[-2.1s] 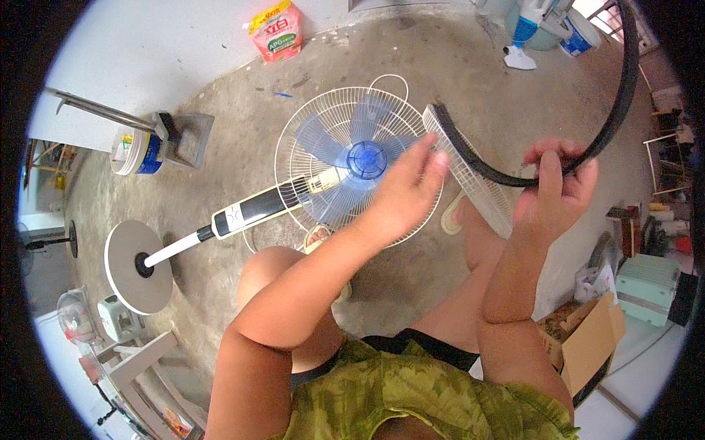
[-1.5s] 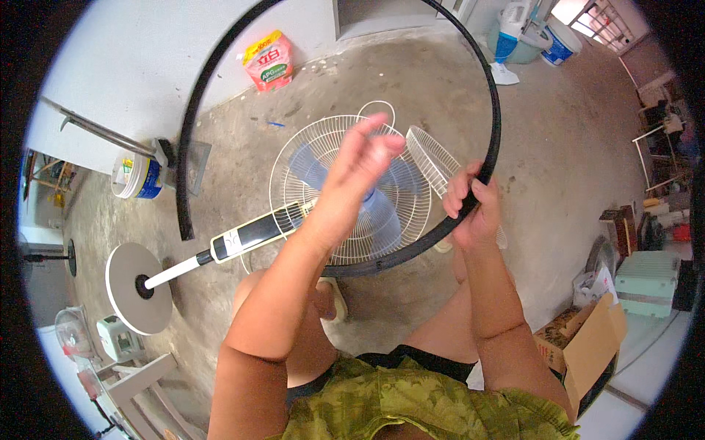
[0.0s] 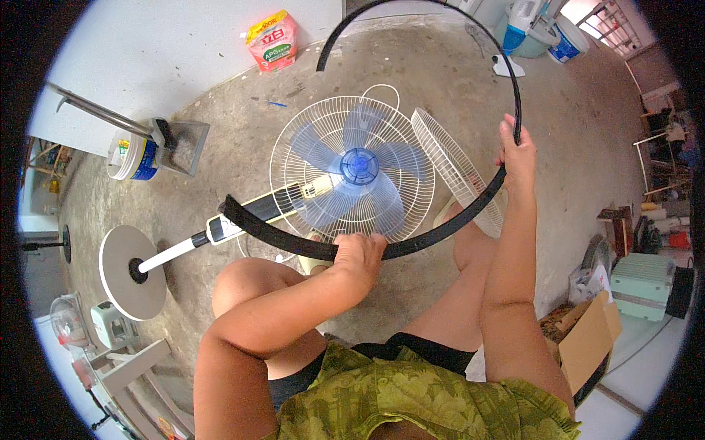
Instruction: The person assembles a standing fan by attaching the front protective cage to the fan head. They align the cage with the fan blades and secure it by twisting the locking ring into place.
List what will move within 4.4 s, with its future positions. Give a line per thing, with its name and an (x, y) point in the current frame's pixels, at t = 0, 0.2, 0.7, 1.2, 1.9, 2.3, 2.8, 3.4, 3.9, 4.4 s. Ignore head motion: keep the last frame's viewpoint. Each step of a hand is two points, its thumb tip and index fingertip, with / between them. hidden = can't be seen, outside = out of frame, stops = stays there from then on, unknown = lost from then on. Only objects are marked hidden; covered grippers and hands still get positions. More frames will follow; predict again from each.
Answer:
black plastic locking ring: (490, 192) (500, 176) (483, 173) (453, 190) (455, 185) (459, 185) (461, 188) (467, 186) (472, 184) (473, 182)
left hand: (364, 261)/(370, 235) (348, 228)/(353, 212) (264, 147)/(231, 83) (200, 124)/(193, 109) (195, 133)/(168, 133) (181, 126)/(142, 115) (206, 129)/(167, 130) (188, 119)/(171, 110) (170, 142)/(191, 132) (182, 123)/(196, 107)
right hand: (508, 123)/(504, 118) (528, 122)/(516, 114) (515, 124)/(498, 116) (481, 125)/(465, 121) (482, 123)/(464, 116) (483, 123)/(466, 117) (484, 123)/(469, 116) (489, 123)/(475, 115) stops

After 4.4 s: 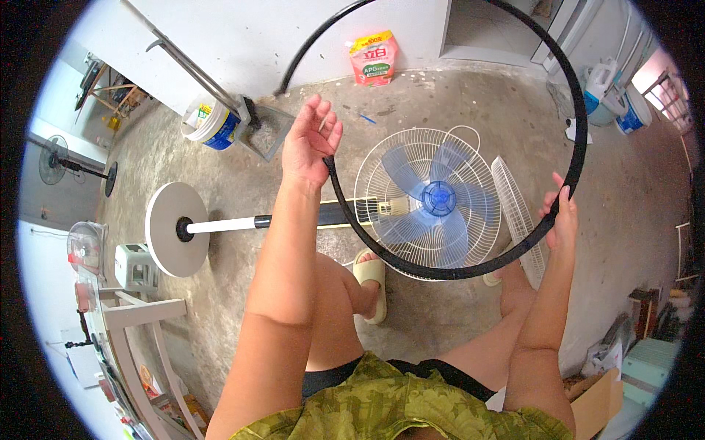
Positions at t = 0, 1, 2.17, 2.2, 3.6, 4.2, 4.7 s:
black plastic locking ring: (536, 235) (548, 234) (525, 180) (525, 180) (507, 185) (491, 174) (494, 172)
left hand: (299, 107)/(315, 98) (272, 114)/(301, 85) (338, 108)/(343, 88) (339, 109)/(343, 88) (450, 123)/(459, 106) (454, 126)/(455, 105) (461, 132)/(466, 116)
right hand: (566, 185)/(554, 175) (578, 188)/(568, 177) (534, 208)/(539, 189) (534, 208)/(538, 190) (527, 232)/(503, 236) (512, 232)/(493, 229) (514, 232)/(494, 229)

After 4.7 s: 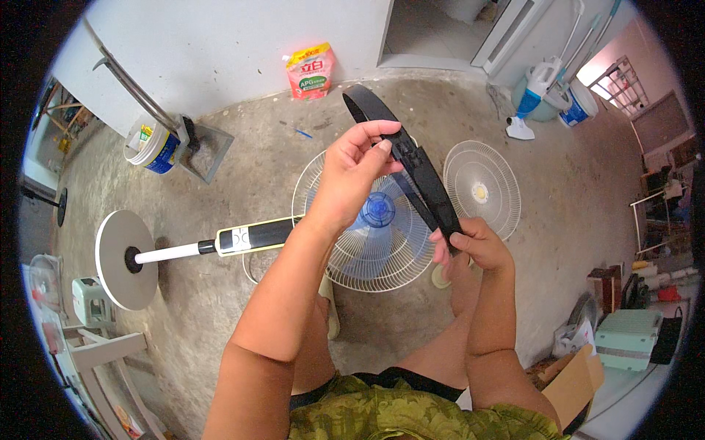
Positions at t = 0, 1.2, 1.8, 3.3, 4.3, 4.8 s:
black plastic locking ring: (427, 181) (443, 195) (473, 206) (465, 191) (476, 167) (489, 156)
left hand: (390, 145)/(396, 127) (326, 146)/(329, 145) (303, 172)/(300, 172) (268, 129)/(284, 130) (213, 133)/(239, 112) (194, 146)/(221, 106)
right hand: (454, 238)/(434, 237) (382, 259)/(384, 248) (378, 266)/(379, 249) (470, 196)/(480, 181) (472, 187)/(482, 176) (489, 182)/(497, 174)

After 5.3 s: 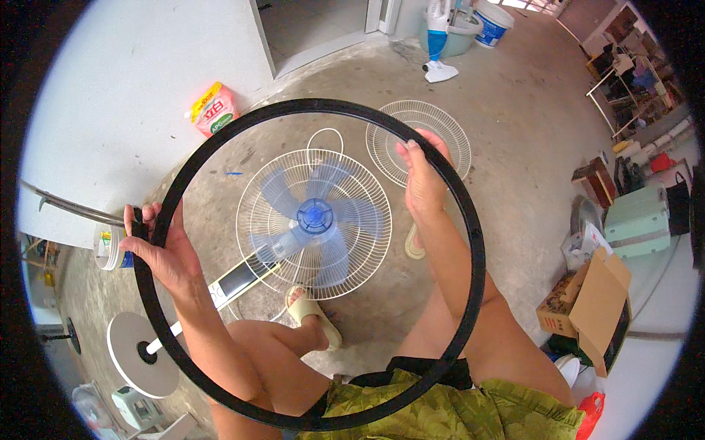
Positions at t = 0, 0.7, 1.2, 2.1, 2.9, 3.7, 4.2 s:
black plastic locking ring: (388, 123) (385, 124) (379, 121) (376, 125) (384, 125) (342, 124) (360, 127)
left hand: (123, 252)/(131, 203) (122, 247)/(133, 201) (126, 246)/(135, 202) (128, 238)/(141, 198) (127, 241)/(138, 202) (128, 239)/(139, 205) (140, 222)/(143, 202)

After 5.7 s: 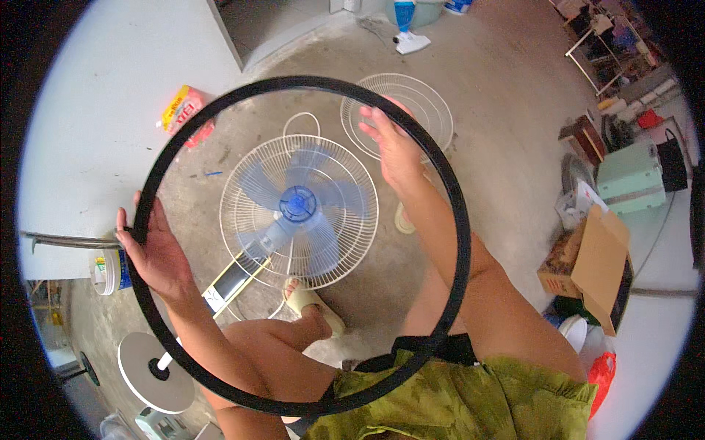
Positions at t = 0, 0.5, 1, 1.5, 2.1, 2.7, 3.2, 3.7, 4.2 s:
black plastic locking ring: (358, 93) (358, 102) (395, 191) (413, 208) (412, 223) (407, 214) (385, 193) (428, 180) (385, 178)
left hand: (119, 237)/(124, 204) (105, 252)/(110, 221) (128, 249)/(125, 216) (169, 252)/(153, 218) (130, 237)/(147, 213) (167, 224)/(179, 214) (140, 227)/(155, 208) (134, 230)/(148, 206) (137, 225)/(148, 204)
right hand: (376, 112)/(379, 100) (382, 118)/(360, 105) (372, 119)/(359, 127) (387, 115)/(377, 123) (388, 113)/(378, 122) (402, 96)/(389, 93) (415, 93)/(395, 98) (446, 83)/(393, 76) (434, 84)/(407, 67)

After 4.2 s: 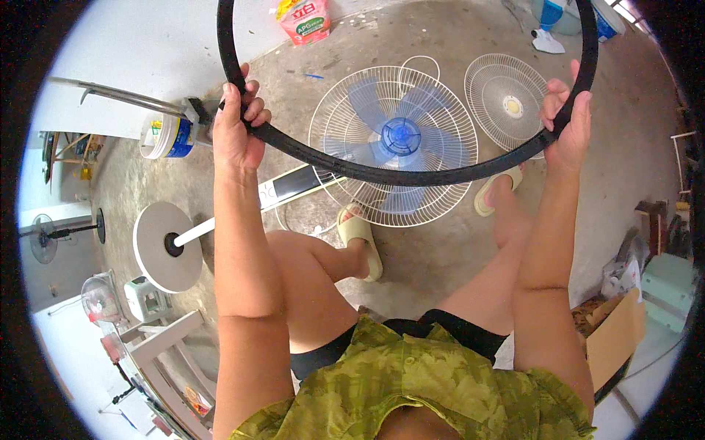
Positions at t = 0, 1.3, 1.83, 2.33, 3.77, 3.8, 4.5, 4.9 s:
black plastic locking ring: (529, 150) (539, 46) (588, 115) (527, 86) (432, 78) (439, 78) (480, 162) (466, 162)
left hand: (228, 84)/(248, 69) (353, 80)/(329, 53) (404, 134)/(387, 73) (387, 65)/(373, 57) (438, 97)/(423, 81) (447, 102)/(434, 87) (503, 110)/(500, 85) (487, 109)/(499, 102)
right hand: (591, 94)/(569, 64) (536, 113)/(525, 114) (572, 118)/(558, 115) (526, 142)/(528, 135) (507, 97)/(478, 98) (510, 93)/(477, 91) (546, 70)/(523, 54) (535, 66)/(502, 57)

